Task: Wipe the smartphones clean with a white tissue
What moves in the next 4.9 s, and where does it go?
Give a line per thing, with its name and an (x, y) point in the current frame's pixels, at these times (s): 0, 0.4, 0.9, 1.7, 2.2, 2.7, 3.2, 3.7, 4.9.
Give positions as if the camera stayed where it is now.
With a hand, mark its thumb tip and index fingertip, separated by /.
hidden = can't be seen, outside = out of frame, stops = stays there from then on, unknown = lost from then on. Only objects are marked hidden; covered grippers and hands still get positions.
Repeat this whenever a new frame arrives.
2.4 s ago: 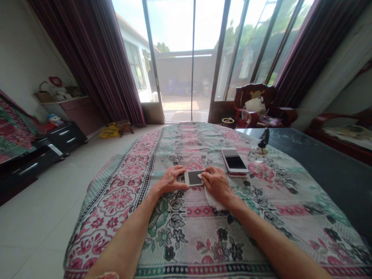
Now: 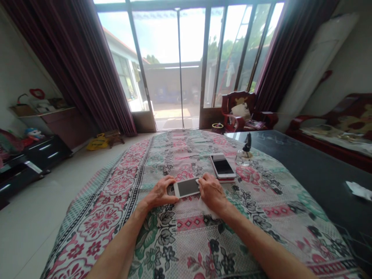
white tissue: (205, 206) (192, 204) (200, 201) (191, 207) (202, 202) (186, 208) (201, 203) (199, 208) (201, 208)
right hand: (200, 183)/(200, 185) (188, 192)/(186, 193) (198, 184)/(196, 185) (187, 189)/(185, 191) (201, 183)/(200, 184) (183, 193)/(181, 193) (197, 184)/(197, 186) (194, 186)/(193, 187) (193, 184)/(194, 189)

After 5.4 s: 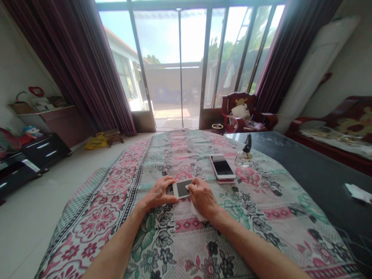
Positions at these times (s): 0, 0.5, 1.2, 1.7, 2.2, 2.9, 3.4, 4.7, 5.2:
white tissue: (196, 212) (197, 207) (204, 206) (193, 202) (192, 206) (199, 205) (195, 207) (202, 209) (195, 206)
right hand: (191, 188)/(190, 191) (194, 186)/(194, 187) (199, 182)/(197, 184) (191, 186)/(190, 189) (192, 188)/(192, 191) (198, 187)/(197, 188) (195, 190)/(194, 192) (201, 189)/(200, 190) (195, 189)/(194, 191)

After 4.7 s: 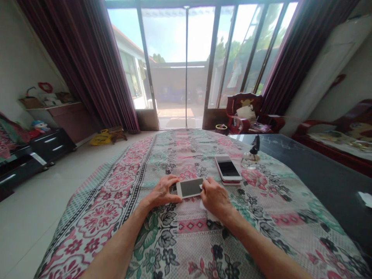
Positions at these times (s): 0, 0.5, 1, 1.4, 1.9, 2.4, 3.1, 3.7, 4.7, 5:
white smartphone: (191, 187) (190, 187) (189, 188) (191, 188) (192, 188) (190, 187) (191, 187) (190, 186) (198, 179) (196, 180)
white tissue: (206, 210) (199, 207) (198, 203) (206, 198) (207, 197) (199, 198) (204, 195) (197, 198) (184, 197) (189, 208)
right hand: (205, 189)/(204, 190) (199, 189)/(198, 191) (198, 187)/(197, 190) (206, 180)/(204, 182) (207, 179)/(205, 181) (197, 180)/(195, 184) (205, 180)/(201, 181) (196, 182)/(193, 183) (181, 184)/(178, 184) (184, 191)/(182, 194)

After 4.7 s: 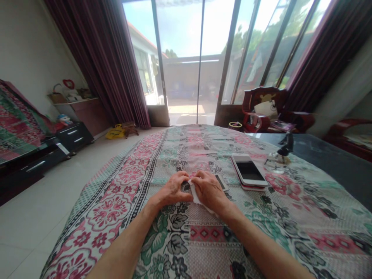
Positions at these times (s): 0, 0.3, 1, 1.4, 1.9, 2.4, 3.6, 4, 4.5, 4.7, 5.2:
white smartphone: (213, 179) (211, 180) (208, 180) (208, 181) (205, 184) (205, 183) (197, 185) stops
white tissue: (196, 198) (202, 211) (206, 217) (206, 218) (220, 218) (214, 217) (214, 207) (216, 204) (217, 202) (217, 202) (218, 213)
left hand: (190, 197)/(192, 183) (190, 200)/(192, 183) (188, 202)/(191, 183) (189, 202)/(191, 183) (190, 201)/(195, 180) (200, 199)/(196, 182) (186, 196)/(187, 179) stops
right hand: (193, 183)/(189, 183) (196, 192)/(194, 194) (197, 195)/(195, 200) (197, 198)/(195, 201) (210, 194)/(205, 197) (207, 196)/(203, 197) (214, 187)/(212, 186) (214, 183)/(211, 184) (213, 178)/(210, 180) (214, 180)/(211, 182) (216, 190)/(213, 191)

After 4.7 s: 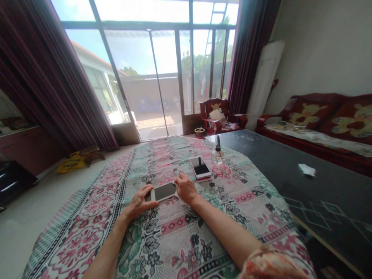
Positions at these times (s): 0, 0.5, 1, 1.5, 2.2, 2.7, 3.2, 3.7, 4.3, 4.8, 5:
white tissue: (181, 199) (182, 207) (183, 202) (183, 201) (181, 199) (180, 210) (173, 202) (171, 208) (169, 219) (179, 201) (181, 201)
right hand: (176, 183)/(175, 185) (179, 190)/(177, 191) (177, 184)/(175, 185) (177, 184)/(176, 186) (175, 181)/(174, 183) (174, 193)/(174, 196) (164, 186)/(165, 189) (162, 194)/(163, 197) (159, 201)/(159, 205) (171, 183)/(169, 184) (174, 182)/(171, 183)

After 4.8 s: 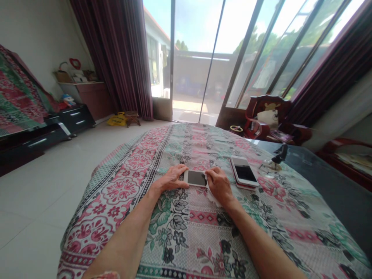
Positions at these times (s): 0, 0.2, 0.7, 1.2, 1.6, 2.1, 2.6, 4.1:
white tissue: (212, 197) (214, 198) (216, 198) (214, 198) (216, 197) (217, 191) (215, 190) (216, 185)
left hand: (188, 186)/(191, 171) (188, 186)/(191, 171) (193, 192)/(196, 174) (199, 194)/(199, 180) (194, 189)/(198, 177) (195, 187)/(201, 177) (197, 187)/(201, 178) (196, 179)/(206, 171)

